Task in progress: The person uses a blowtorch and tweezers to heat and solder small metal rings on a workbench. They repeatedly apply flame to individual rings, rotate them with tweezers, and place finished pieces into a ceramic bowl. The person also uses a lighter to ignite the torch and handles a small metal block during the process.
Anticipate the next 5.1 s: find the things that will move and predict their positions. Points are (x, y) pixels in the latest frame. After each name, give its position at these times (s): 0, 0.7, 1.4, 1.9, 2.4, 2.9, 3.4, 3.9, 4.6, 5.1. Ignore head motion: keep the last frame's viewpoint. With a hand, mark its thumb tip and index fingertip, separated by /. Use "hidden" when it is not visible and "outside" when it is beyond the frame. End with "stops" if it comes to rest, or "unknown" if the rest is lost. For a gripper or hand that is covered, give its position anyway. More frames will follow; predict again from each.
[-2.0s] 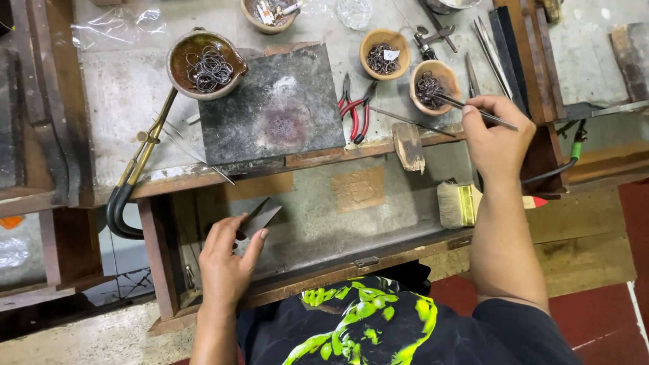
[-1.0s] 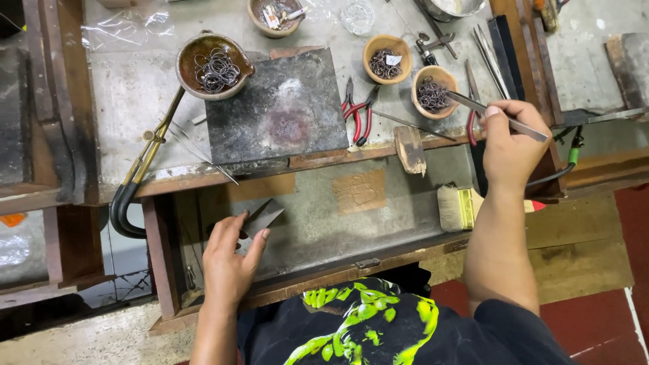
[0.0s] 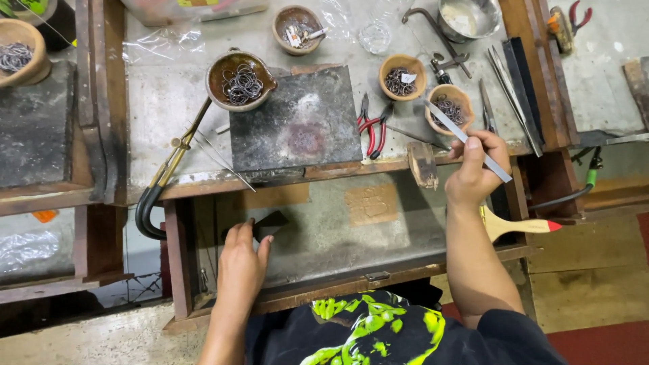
long steel tweezers: (469, 142) (446, 145) (443, 154) (433, 154) (399, 144) (316, 107) (318, 128) (309, 124) (311, 125) (320, 114)
brown glazed ceramic bowl: (239, 82) (239, 82) (240, 81) (248, 90) (254, 94) (256, 96) (254, 93) (253, 88) stops
bunch of small metal rings: (242, 84) (242, 84) (241, 85) (248, 94) (253, 95) (257, 99) (260, 100) (260, 106) (267, 119) (269, 116)
left hand: (268, 238)/(250, 221) (267, 248)/(246, 227) (215, 74)/(210, 97) (221, 86)/(221, 86) (226, 100)/(218, 85) (227, 104)/(219, 88) (225, 101)/(219, 85) (227, 100)/(221, 84) (227, 104)/(220, 91) (226, 105)/(218, 90)
right hand: (474, 140)/(471, 134) (450, 146)/(449, 138) (449, 157)/(445, 147) (437, 159)/(434, 149) (401, 145)/(395, 138) (313, 104)/(307, 96) (312, 129)/(309, 123) (303, 127)/(298, 117) (306, 128)/(301, 118) (317, 116)/(312, 106)

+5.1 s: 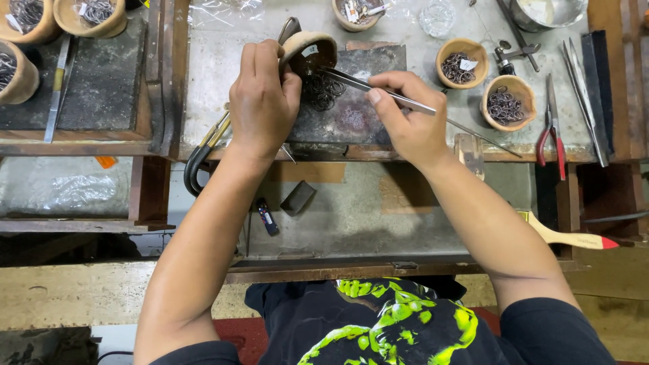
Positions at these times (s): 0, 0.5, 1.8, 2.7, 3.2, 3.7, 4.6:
long steel tweezers: (377, 90) (386, 102) (408, 113) (482, 156) (483, 171) (455, 161) (413, 110)
brown glazed ceramic bowl: (308, 56) (308, 54) (285, 50) (250, 13) (235, 46) stops
left hand: (283, 73)/(279, 57) (282, 69)/(277, 54) (259, 65)/(249, 56) (232, 28)/(222, 23) (220, 56)/(207, 44) (217, 61)/(201, 81) (311, 130)/(303, 115)
right hand: (374, 91)/(369, 81) (382, 103)/(377, 96) (403, 112)/(399, 105) (487, 157)/(483, 148) (488, 173)/(486, 164) (450, 167)/(448, 153) (407, 109)/(406, 98)

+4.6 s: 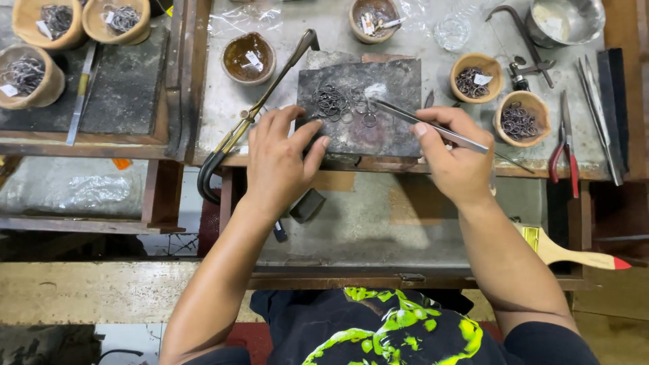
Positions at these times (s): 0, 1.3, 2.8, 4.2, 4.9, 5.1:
long steel tweezers: (428, 125) (435, 148) (441, 151) (467, 132) (477, 196) (410, 221)
single metal ring: (369, 120) (369, 120) (369, 135) (380, 132) (371, 135) (371, 135)
left hand: (326, 141)/(317, 126) (225, 188)/(219, 180) (224, 188)/(220, 181) (214, 186)/(209, 179) (237, 148)/(220, 134) (242, 143)/(222, 129)
right hand: (422, 123)/(422, 113) (427, 146)/(429, 136) (433, 149)/(429, 141) (463, 131)/(457, 125) (466, 199)/(463, 196) (409, 230)/(403, 218)

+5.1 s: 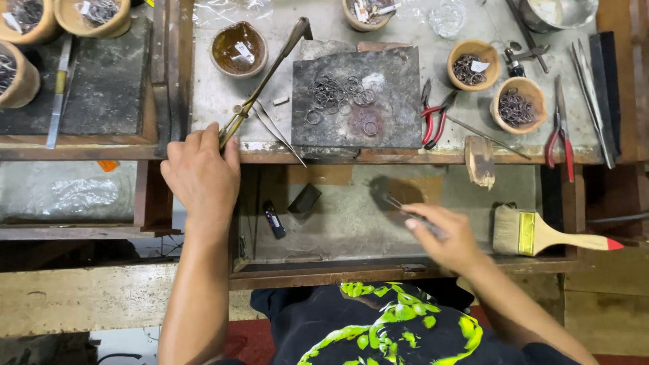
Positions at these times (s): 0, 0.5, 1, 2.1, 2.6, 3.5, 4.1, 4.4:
long steel tweezers: (411, 214) (376, 196) (374, 188) (374, 188) (374, 188) (374, 188) (386, 203) (444, 220)
brass blowtorch: (243, 109) (245, 109) (204, 162) (226, 204) (229, 238) (216, 163) (238, 161) (255, 167)
small dark lighter: (274, 220) (274, 220) (270, 219) (327, 216) (326, 178) (284, 247) stops
left hand: (236, 140)/(215, 126) (237, 149)/(221, 137) (205, 188)/(185, 174) (219, 220)/(206, 210) (221, 253)/(204, 242) (203, 175)/(187, 171) (224, 170)/(203, 167) (239, 176)/(219, 176)
right hand: (410, 223)/(404, 211) (384, 234)/(378, 206) (273, 227)/(267, 203) (327, 217)/(309, 207) (328, 154)/(317, 189) (329, 233)/(327, 219) (406, 224)/(398, 215) (447, 220)/(433, 225)

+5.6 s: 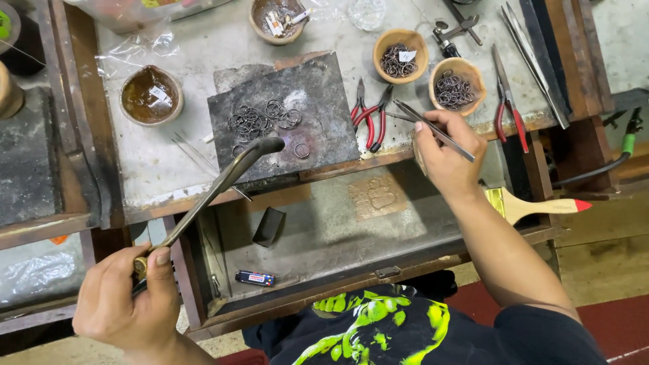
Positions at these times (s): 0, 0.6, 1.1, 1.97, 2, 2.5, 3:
long steel tweezers: (434, 130) (461, 124) (389, 147) (384, 162) stops
brass blowtorch: (174, 235) (173, 237) (174, 235) (175, 235) (175, 236) (190, 224) (177, 226)
thin solder wire: hidden (396, 126) (344, 182) (340, 189) (340, 189) stops
left hand: (160, 248)/(146, 247) (157, 251)/(142, 248) (160, 246)/(151, 236) (163, 245)/(152, 244) (164, 245)/(154, 245) (182, 228)/(169, 225) (166, 236)/(156, 234)
right hand: (422, 123)/(427, 116) (449, 119)/(449, 116) (377, 151)/(376, 148) (376, 163)/(375, 158) stops

